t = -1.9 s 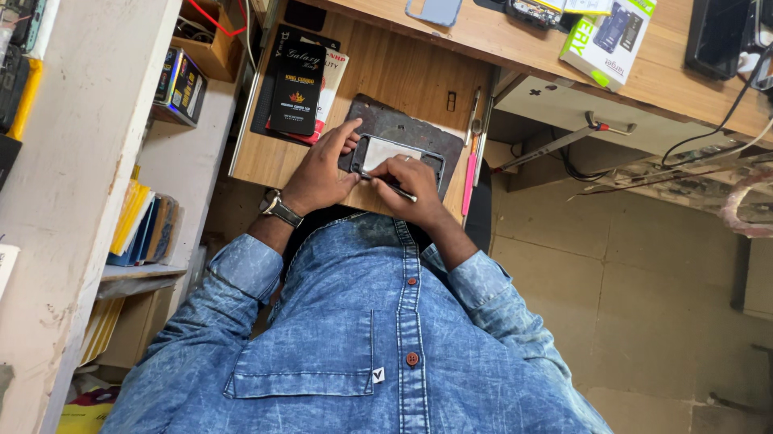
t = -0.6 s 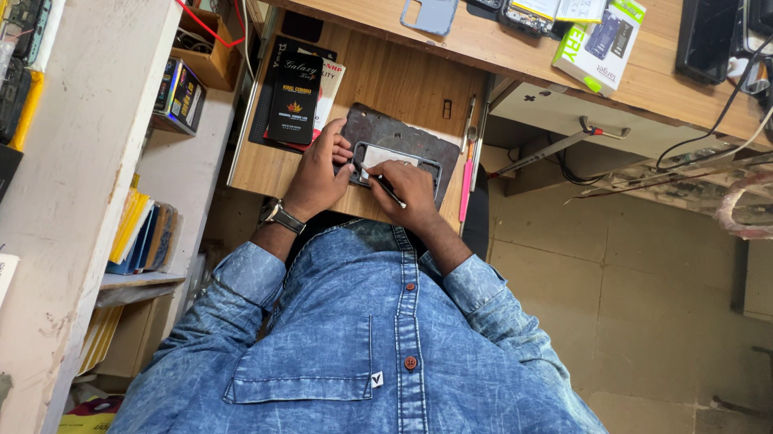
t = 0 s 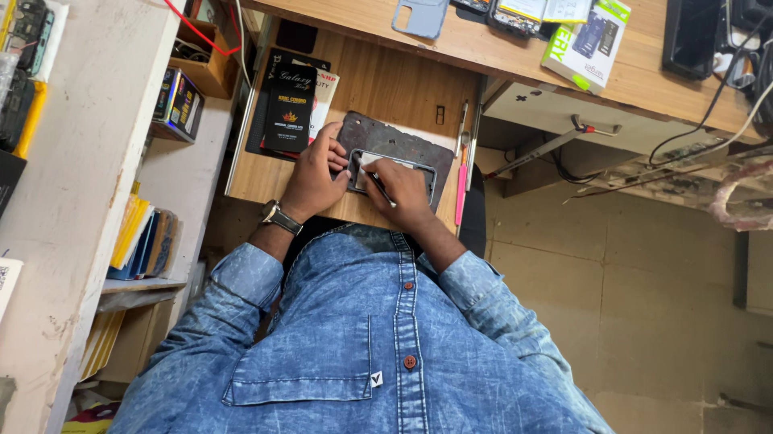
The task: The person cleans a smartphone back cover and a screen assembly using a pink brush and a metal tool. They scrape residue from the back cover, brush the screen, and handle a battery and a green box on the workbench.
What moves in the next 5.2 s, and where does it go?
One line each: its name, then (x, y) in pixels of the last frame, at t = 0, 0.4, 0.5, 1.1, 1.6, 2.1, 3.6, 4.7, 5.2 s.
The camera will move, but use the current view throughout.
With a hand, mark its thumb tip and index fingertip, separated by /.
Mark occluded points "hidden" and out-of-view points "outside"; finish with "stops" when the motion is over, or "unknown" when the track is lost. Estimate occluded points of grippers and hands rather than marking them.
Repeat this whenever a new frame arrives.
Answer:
left hand: (350, 171)/(341, 123) (351, 161)/(343, 129) (351, 161)/(345, 131) (352, 164)/(354, 131) (348, 163)/(356, 140) (353, 157)/(359, 154) (353, 158)/(359, 157) (346, 156)/(357, 139) (348, 155)/(355, 146)

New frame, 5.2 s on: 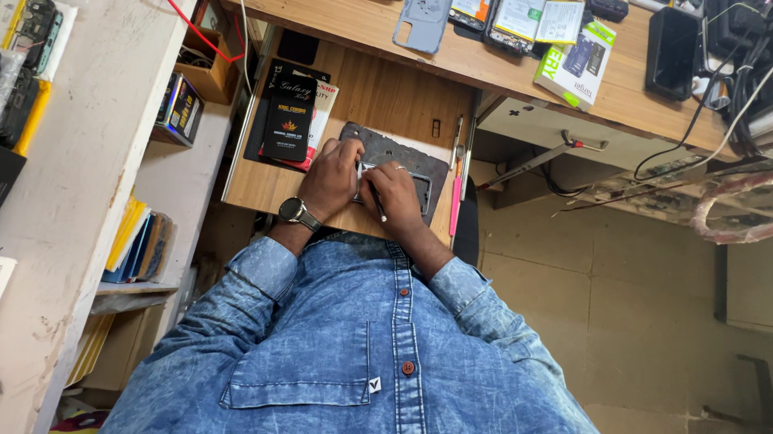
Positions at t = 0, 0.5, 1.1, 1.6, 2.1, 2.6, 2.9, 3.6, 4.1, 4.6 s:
phone frame with shiny metal plate: (388, 186) (388, 185) (378, 180) (380, 181) (381, 181) (391, 187) (398, 187) (380, 140) (369, 132) (374, 122)
pink and orange toothbrush: (457, 194) (457, 194) (457, 194) (457, 194) (457, 194) (457, 194) (457, 194) (456, 170) (421, 193) (422, 186)
black and silver metal scraping tool: (377, 201) (372, 199) (399, 202) (407, 202) (428, 206) (444, 202) (469, 171) (448, 171) stops
left hand: (352, 162)/(359, 152) (352, 160)/(358, 153) (351, 156)/(356, 152) (349, 155)/(356, 151) (347, 157)/(358, 143) (394, 203)/(386, 164) (394, 200)/(387, 167) (364, 150)/(362, 145) (342, 117)/(383, 116) (333, 111)/(381, 84)
right hand: (366, 188)/(368, 180) (364, 186)/(368, 180) (391, 187)/(394, 182) (398, 185)/(400, 180) (417, 187)/(420, 182) (421, 186)/(426, 181) (434, 169)/(446, 184) (452, 182)/(464, 188) (421, 196)/(423, 188) (413, 190)/(413, 190)

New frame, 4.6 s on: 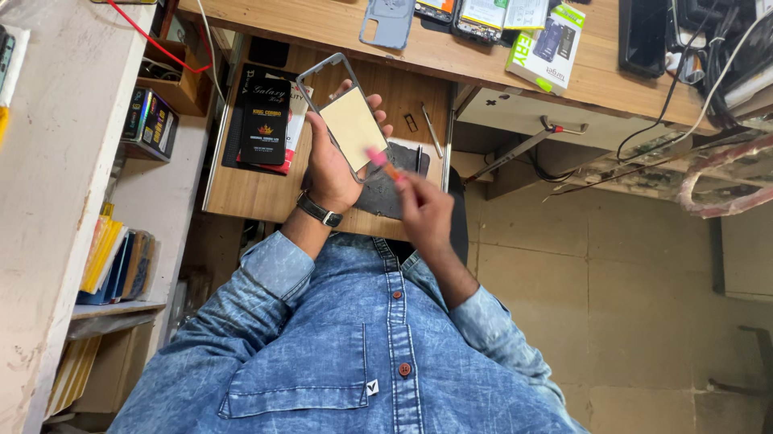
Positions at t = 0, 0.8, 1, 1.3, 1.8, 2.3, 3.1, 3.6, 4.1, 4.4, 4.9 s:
phone frame with shiny metal plate: (348, 121) (338, 112) (341, 113) (339, 114) (347, 121) (378, 178) (374, 187) (375, 180) (369, 172) (366, 161) (369, 156)
pink and orange toothbrush: (401, 181) (390, 181) (381, 190) (390, 175) (368, 193) (425, 173) (467, 167) (460, 154) (418, 149) (411, 158) (457, 161)
left hand: (304, 111)/(352, 81) (288, 107)/(341, 73) (292, 107)/(344, 73) (290, 105)/(345, 73) (304, 115)/(360, 83) (334, 134)/(392, 125) (337, 138)/(395, 137) (346, 146)/(388, 125) (347, 143)/(372, 115) (335, 138)/(366, 110) (336, 140)/(365, 105)
right hand: (394, 186)/(395, 186) (401, 186)/(402, 186) (400, 185)/(402, 185) (404, 184)/(405, 185) (377, 192)/(380, 190) (412, 175)/(415, 174) (428, 166)/(432, 170) (420, 161)/(424, 160) (423, 157)/(425, 155) (415, 167)/(416, 166) (419, 167)/(421, 169)

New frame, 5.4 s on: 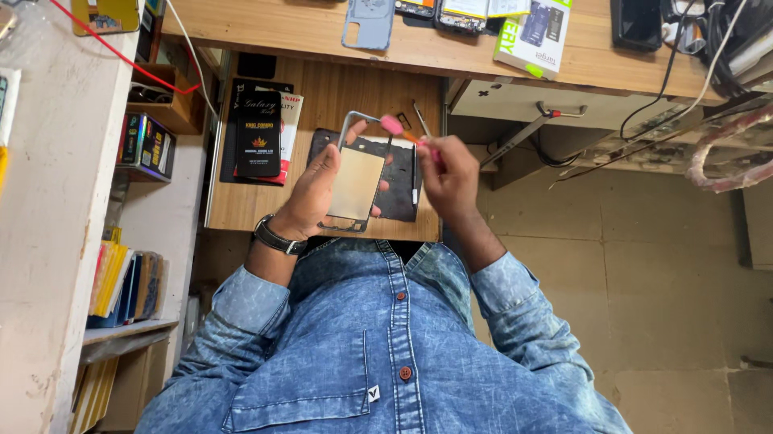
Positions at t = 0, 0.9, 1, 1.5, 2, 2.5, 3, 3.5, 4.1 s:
phone frame with shiny metal plate: (356, 175) (349, 172) (349, 169) (337, 154) (333, 143) (350, 145) (344, 143) (313, 135) (296, 124)
pink and orange toothbrush: (422, 143) (428, 147) (407, 134) (389, 190) (392, 177) (360, 186) (356, 182) (369, 177) (365, 200)
left hand: (328, 142)/(364, 121) (326, 145)/(358, 121) (323, 143)/(358, 120) (304, 129)/(335, 98) (290, 122)/(321, 87) (301, 154)/(337, 102) (299, 161)/(331, 103) (262, 150)/(290, 87) (237, 129)/(279, 77)
right hand: (429, 143)/(432, 140) (421, 139)/(424, 135) (414, 142)/(418, 138) (394, 180)/(398, 178) (389, 186)/(390, 181) (371, 176)/(375, 184) (371, 174)/(370, 175) (367, 188)/(369, 192) (373, 196)/(375, 194)

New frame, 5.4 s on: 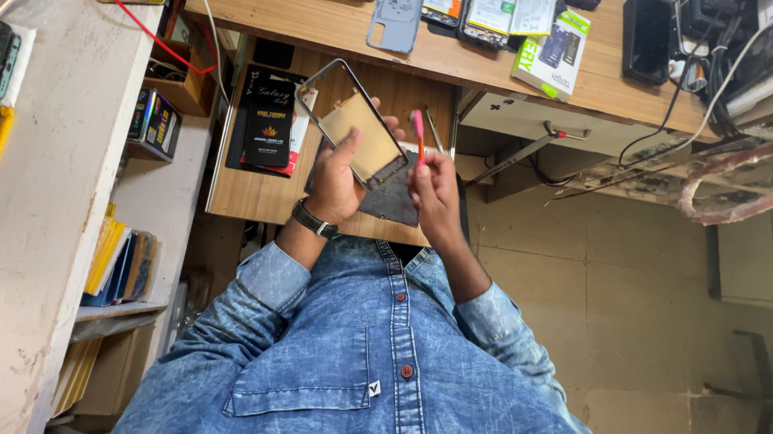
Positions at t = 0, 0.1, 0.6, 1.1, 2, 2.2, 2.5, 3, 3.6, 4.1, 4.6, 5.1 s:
phone frame with shiny metal plate: (354, 127) (346, 120) (346, 117) (341, 119) (353, 122) (350, 122) (343, 115) (340, 124) (345, 127) (345, 125) (349, 127) (368, 135)
pink and orange toothbrush: (422, 157) (412, 178) (389, 200) (389, 199) (409, 166) (410, 169) (383, 198) (391, 197) (412, 183) (413, 180) (403, 189) (385, 202)
left hand: (353, 125)/(376, 101) (337, 115)/(373, 94) (294, 119)/(368, 93) (294, 119)/(367, 94) (310, 125)/(382, 100) (308, 124)/(380, 98) (293, 123)/(369, 90) (291, 132)/(365, 99) (296, 131)/(374, 100) (295, 131)/(371, 99) (295, 128)/(371, 99) (329, 149)/(390, 116)
right hand: (412, 171)/(415, 164) (406, 180)/(408, 180) (392, 196)/(395, 200) (398, 189)/(401, 190) (406, 169)/(413, 169) (407, 176)/(412, 173) (389, 194)/(393, 197) (397, 193)/(400, 195) (401, 200)/(403, 200) (401, 195)/(402, 192) (394, 202)/(396, 201) (385, 205)/(384, 203)

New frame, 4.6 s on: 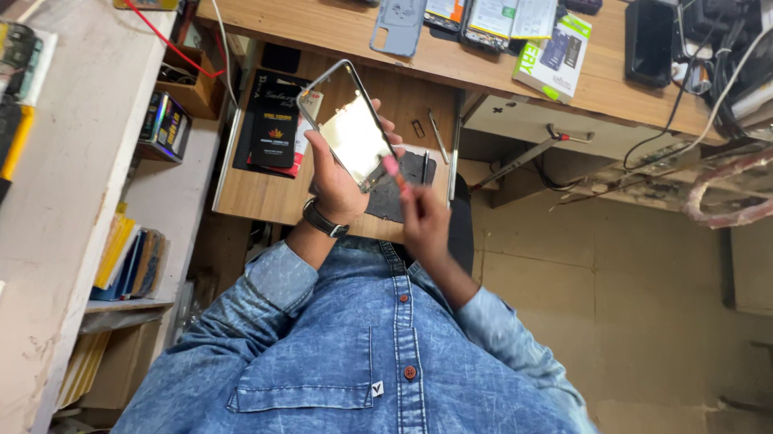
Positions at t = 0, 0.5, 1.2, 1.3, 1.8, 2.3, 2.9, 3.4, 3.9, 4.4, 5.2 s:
phone frame with shiny metal plate: (351, 129) (369, 137) (381, 151) (395, 155) (400, 179) (401, 182) (396, 175) (393, 168) (385, 151) (384, 154) (396, 161)
pink and orange toothbrush: (406, 190) (388, 203) (392, 204) (398, 191) (444, 154) (442, 143) (457, 142) (462, 153) (416, 192) (399, 203) (414, 172)
left hand: (298, 131)/(373, 102) (331, 150)/(392, 118) (354, 170)/(404, 133) (362, 172)/(409, 140) (375, 140)/(416, 141) (379, 144)/(412, 132) (377, 144)/(399, 118) (376, 143)/(392, 111) (366, 140)/(374, 98) (366, 148)/(373, 112) (377, 152)/(384, 111)
right hand: (397, 203)/(399, 203) (388, 206)/(387, 204) (397, 203)/(394, 208) (402, 197)/(398, 198) (448, 155)/(451, 149) (447, 145)/(454, 145) (460, 143)/(468, 141) (461, 154)/(469, 157) (416, 198)/(418, 200) (404, 189)/(403, 194) (411, 186)/(408, 192)

